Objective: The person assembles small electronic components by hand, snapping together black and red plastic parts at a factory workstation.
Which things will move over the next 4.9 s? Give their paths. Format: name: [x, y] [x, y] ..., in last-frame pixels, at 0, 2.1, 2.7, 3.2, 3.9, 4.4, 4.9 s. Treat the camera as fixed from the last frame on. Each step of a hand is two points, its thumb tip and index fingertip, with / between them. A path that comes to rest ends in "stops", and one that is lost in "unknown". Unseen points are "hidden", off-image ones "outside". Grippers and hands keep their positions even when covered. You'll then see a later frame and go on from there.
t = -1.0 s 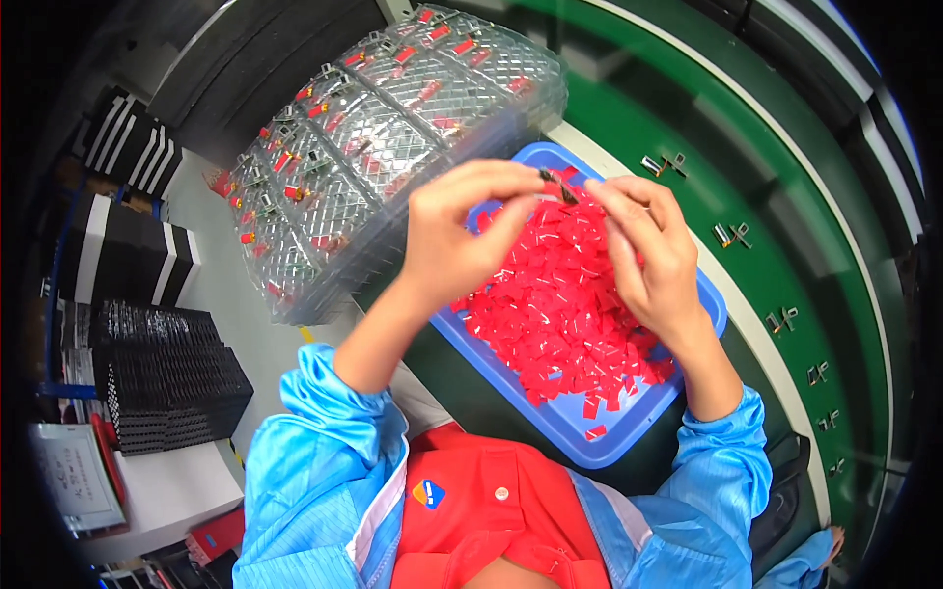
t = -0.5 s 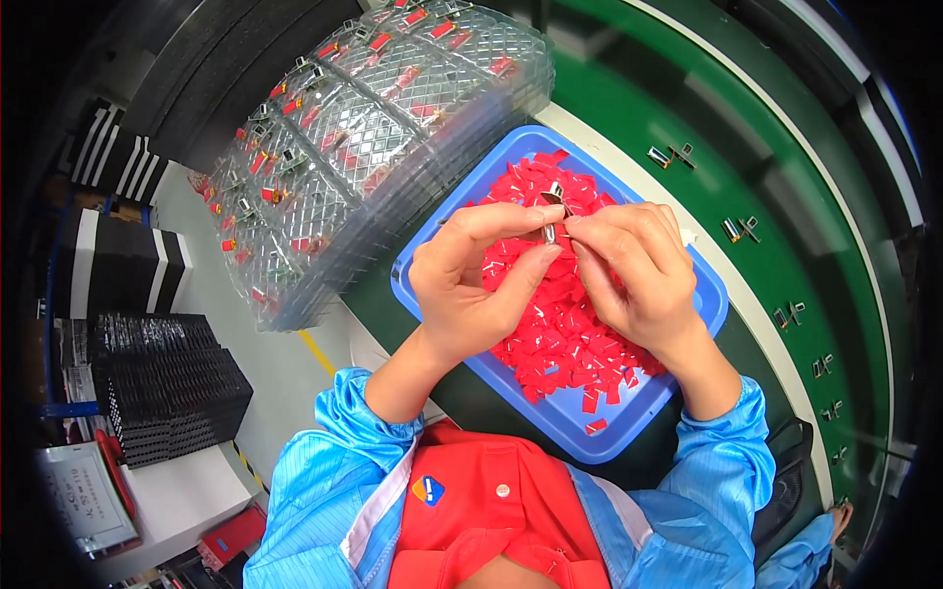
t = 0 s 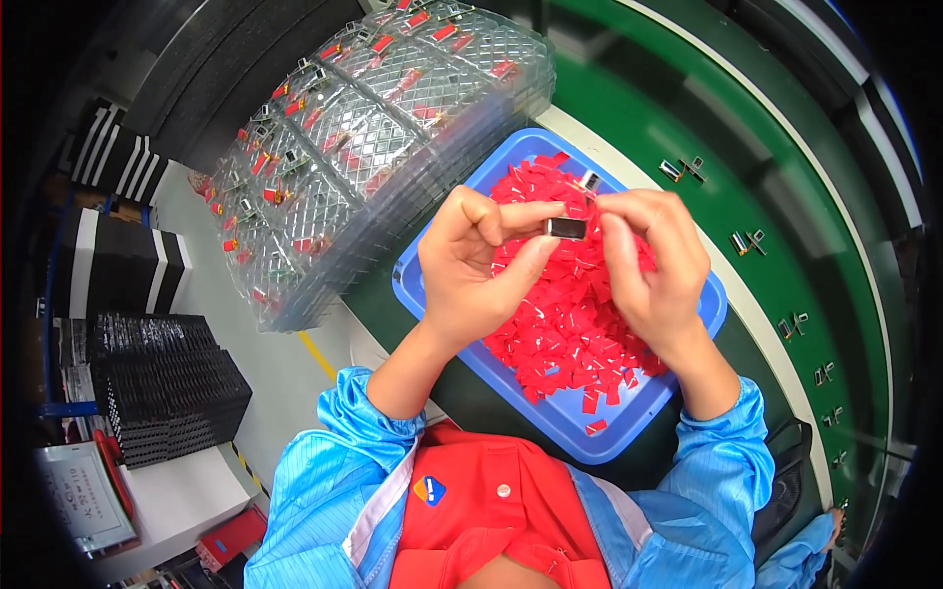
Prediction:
small black and silver component: [572, 214] [732, 218] stops
small black and silver component: hidden [562, 215] [578, 127] [669, 151] stops
small black and silver component: hidden hidden hidden hidden [528, 227] [532, 236] [549, 229]
left hand: [544, 243]/[495, 233] [554, 242]/[518, 217] [521, 229]/[509, 192] [273, 220]/[272, 199] [515, 258]/[498, 210] [532, 269]/[508, 226] [534, 267]/[511, 229]
right hand: [598, 228]/[601, 202] [579, 239]/[580, 218] [601, 127]/[594, 120] [617, 127]/[599, 109] [559, 251]/[544, 223] [562, 260]/[550, 245] [575, 237]/[571, 221]

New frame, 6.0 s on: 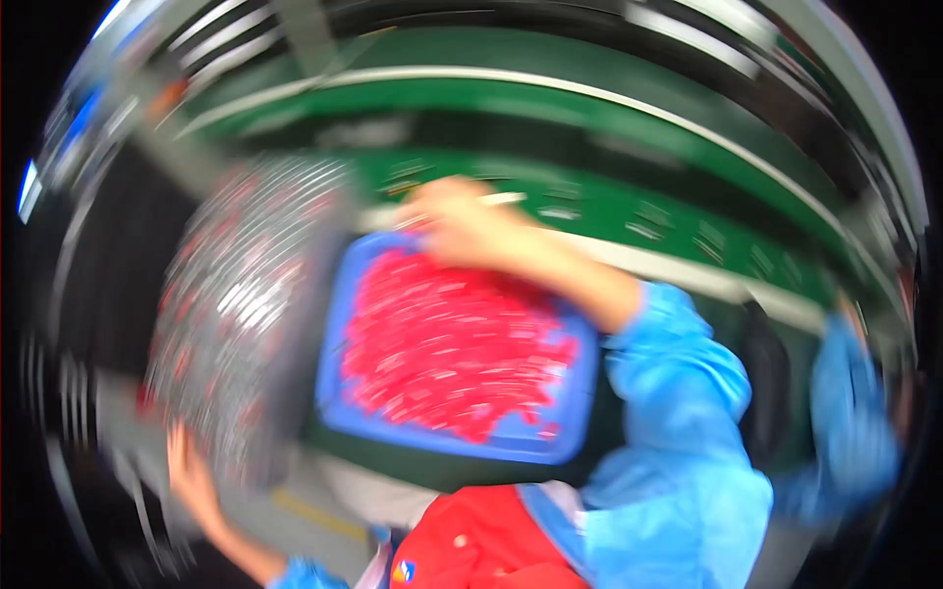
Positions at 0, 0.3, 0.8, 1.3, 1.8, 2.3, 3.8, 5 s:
small black and silver component: hidden hidden hidden [445, 296] [387, 267] [384, 280] [371, 277] [406, 196]
left hand: [185, 438]/[177, 421] [198, 433]/[182, 417] [244, 376]/[241, 365] [409, 295]/[402, 273] [404, 301]/[376, 274] [410, 304]/[384, 283] [402, 306]/[376, 287] [345, 304]/[326, 285]
right hand: [434, 237]/[414, 221] [480, 287]/[468, 269] [449, 315]/[433, 274] [465, 278]/[455, 260] [431, 286]/[417, 274] [433, 290]/[418, 280] [429, 285]/[410, 276] [427, 192]/[418, 185]

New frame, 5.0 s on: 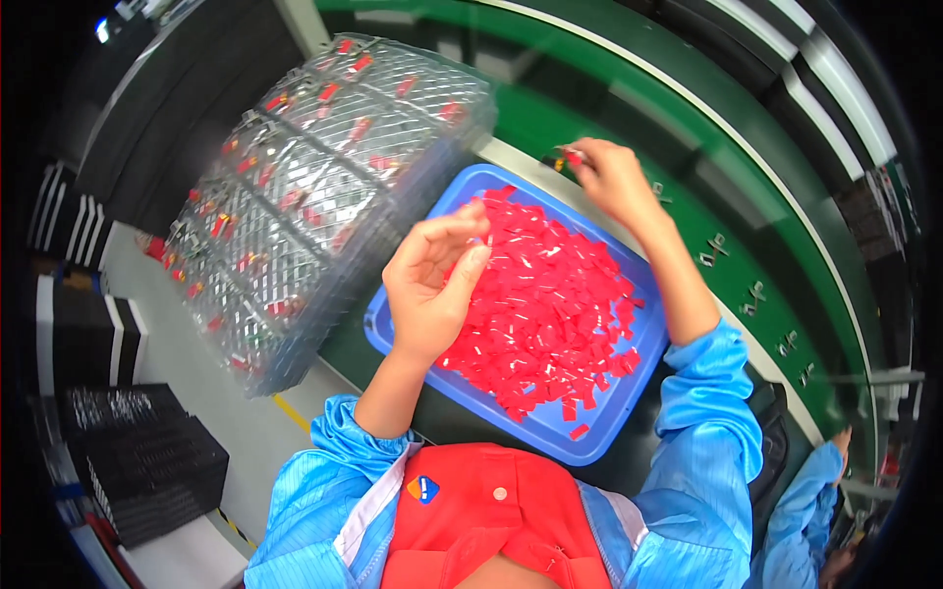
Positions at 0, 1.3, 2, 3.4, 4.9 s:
small black and silver component: [560, 159] [689, 258] stops
small black and silver component: hidden [538, 257] [536, 254] [619, 198] [619, 198]
small black and silver component: hidden hidden hidden [215, 241] [496, 259]
left hand: [476, 251]/[464, 221] [522, 285]/[517, 247] [529, 283]/[504, 265] [219, 265]/[216, 246] [492, 283]/[466, 247]
right hand: [580, 165]/[572, 153] [549, 275]/[546, 258] [553, 274]/[553, 261] [567, 234]/[556, 207] [530, 252]/[515, 228]

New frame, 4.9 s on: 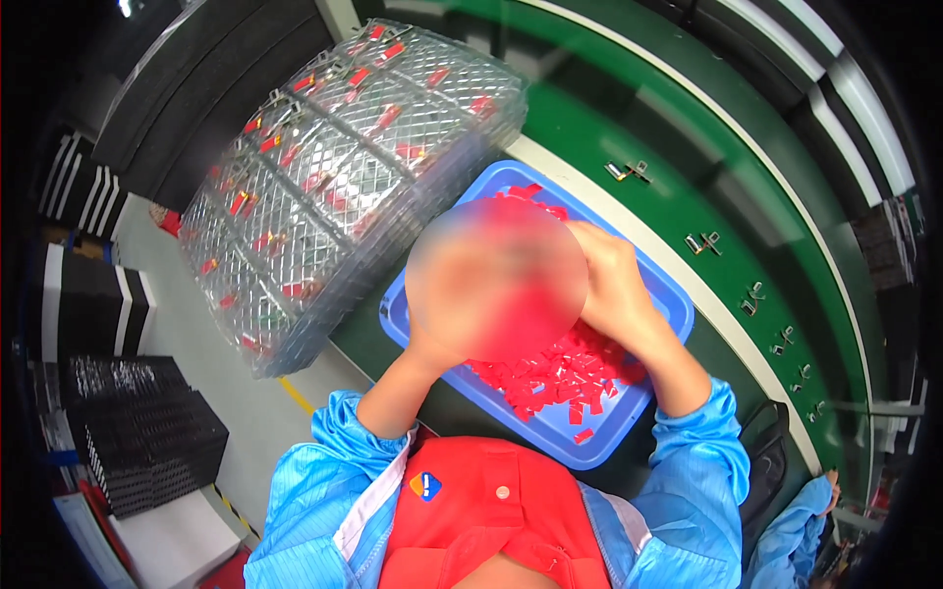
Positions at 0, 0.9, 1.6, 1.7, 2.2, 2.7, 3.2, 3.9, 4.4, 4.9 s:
small black and silver component: [523, 258] [586, 146] stops
small black and silver component: hidden [241, 196] [530, 258] [525, 256] [517, 254] [501, 247] [542, 114] [556, 140] stops
small black and silver component: hidden hidden hidden hidden hidden hidden hidden [323, 183] [501, 248] [506, 253]
left hand: [514, 282]/[490, 242] [234, 225]/[232, 206] [523, 287]/[506, 259] [521, 285]/[505, 263] [518, 281]/[504, 267] [504, 274]/[480, 258] [391, 283]/[398, 263] [327, 200]/[331, 178] [500, 287]/[485, 248] [507, 288]/[485, 255]
right hand: [554, 252]/[540, 226] [564, 232]/[557, 190] [549, 282]/[543, 266] [549, 281]/[542, 267] [550, 277]/[545, 266] [558, 244]/[551, 219] [565, 117]/[560, 111] [569, 228]/[551, 189] [531, 278]/[522, 262] [534, 276]/[526, 263]

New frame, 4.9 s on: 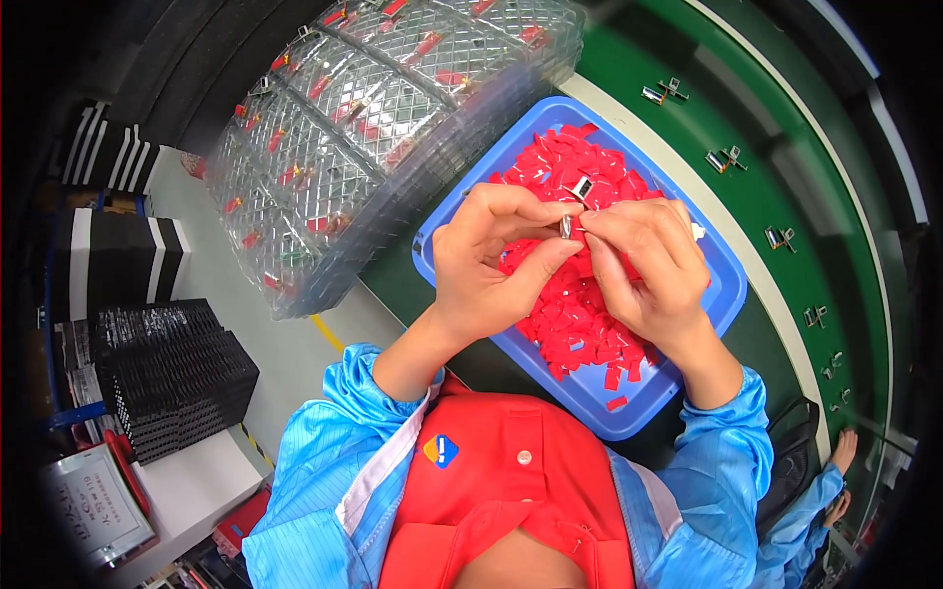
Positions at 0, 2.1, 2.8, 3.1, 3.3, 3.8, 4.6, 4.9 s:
small black and silver component: [573, 208] [651, 88] stops
small black and silver component: hidden [570, 196] [564, 216] [563, 217] [565, 216] [571, 211] [627, 68] [627, 68]
left hand: [567, 248]/[546, 206] [535, 232]/[537, 198] [561, 245]/[528, 218] [558, 245]/[525, 220] [558, 245]/[525, 222] [553, 242]/[505, 217] [283, 119]/[287, 100] [279, 73]/[286, 57]
right hand: [599, 237]/[593, 221] [595, 233]/[584, 209] [591, 243]/[590, 224] [591, 245]/[590, 226] [592, 244]/[590, 225] [619, 211]/[617, 185] [639, 96]/[630, 87] [617, 173]/[619, 159]

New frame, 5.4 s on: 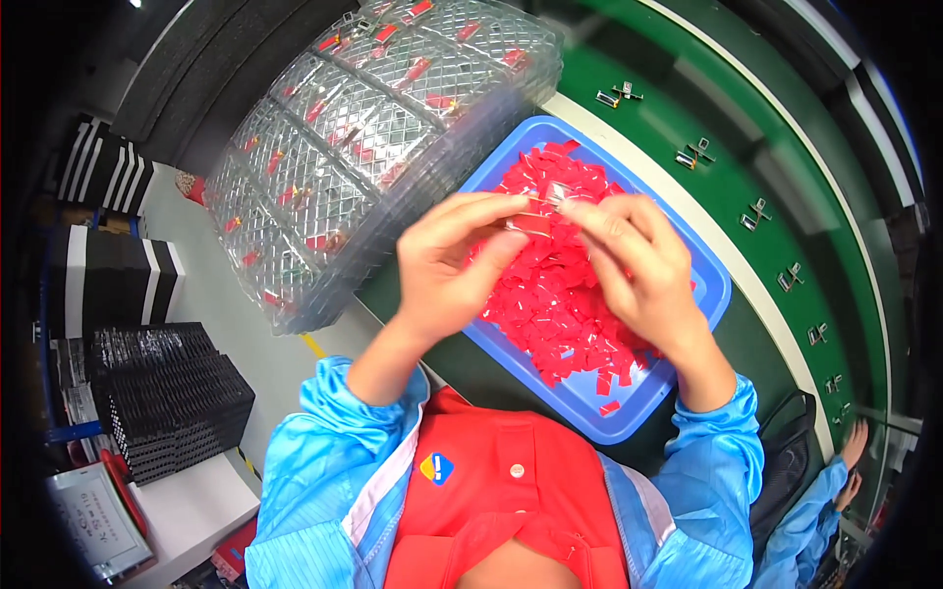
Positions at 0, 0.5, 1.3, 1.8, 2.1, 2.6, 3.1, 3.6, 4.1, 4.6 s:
small black and silver component: [536, 211] [562, 200] [548, 199] [610, 73] [643, 104] stops
small black and silver component: hidden hidden hidden hidden [341, 41] [475, 195] [540, 229] [536, 234] [549, 222] [588, 236]
left hand: [511, 240]/[512, 197] [546, 248]/[538, 200] [534, 239]/[510, 193] [365, 165]/[375, 146] [334, 57]/[340, 44] [447, 210]/[452, 182] [542, 265]/[526, 229] [537, 266]/[510, 239] [553, 254]/[527, 230] [565, 259]/[534, 244]
right hand: [592, 239]/[570, 209] [580, 250]/[579, 226] [593, 208]/[576, 187] [626, 75]/[613, 60] [621, 136]/[602, 113] [592, 232]/[573, 195] [565, 256]/[563, 240] [570, 260]/[565, 245] [582, 243]/[571, 229] [609, 235]/[592, 203]

